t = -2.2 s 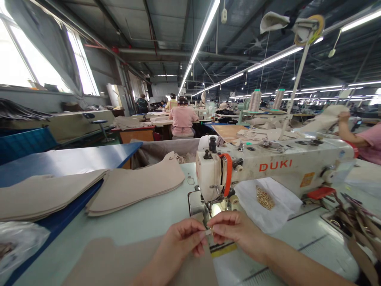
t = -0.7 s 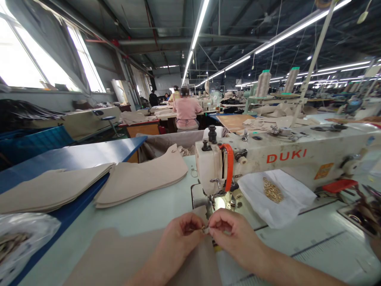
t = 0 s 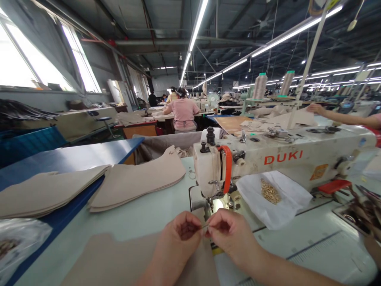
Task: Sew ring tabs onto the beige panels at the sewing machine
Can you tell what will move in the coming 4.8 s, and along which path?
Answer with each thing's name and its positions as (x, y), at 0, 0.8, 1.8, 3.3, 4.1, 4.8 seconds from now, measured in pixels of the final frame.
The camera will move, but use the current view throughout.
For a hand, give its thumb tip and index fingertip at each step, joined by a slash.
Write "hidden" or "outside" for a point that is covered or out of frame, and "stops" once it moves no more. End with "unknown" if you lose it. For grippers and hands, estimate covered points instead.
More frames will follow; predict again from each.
beige fabric panel: (141, 262) (139, 269) (138, 281) (145, 269) (145, 267) (139, 275)
left hand: (207, 232)/(200, 230) (192, 229)/(198, 222) (205, 229)/(207, 240) (207, 226)/(209, 234) (207, 227)/(210, 234) (204, 229)/(210, 234)
right hand: (209, 232)/(211, 234) (215, 231)/(214, 232) (208, 228)/(209, 232) (212, 259)/(210, 258) (212, 259)/(210, 259) (211, 247)/(210, 245)

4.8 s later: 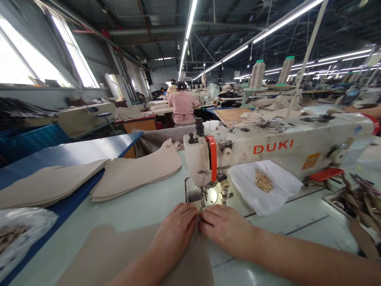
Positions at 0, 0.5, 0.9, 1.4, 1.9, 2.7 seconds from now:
beige fabric panel: (137, 254) (147, 240) (156, 224) (157, 218) (157, 227) (155, 220)
left hand: (196, 216)/(202, 220) (204, 207)/(209, 209) (206, 198)/(209, 202) (204, 197)/(208, 198) (201, 207)/(207, 198) (202, 206)/(206, 198)
right hand: (203, 231)/(202, 230) (209, 221)/(208, 219) (211, 212)/(206, 210) (211, 209)/(207, 207) (209, 218)/(209, 216) (209, 214)/(210, 213)

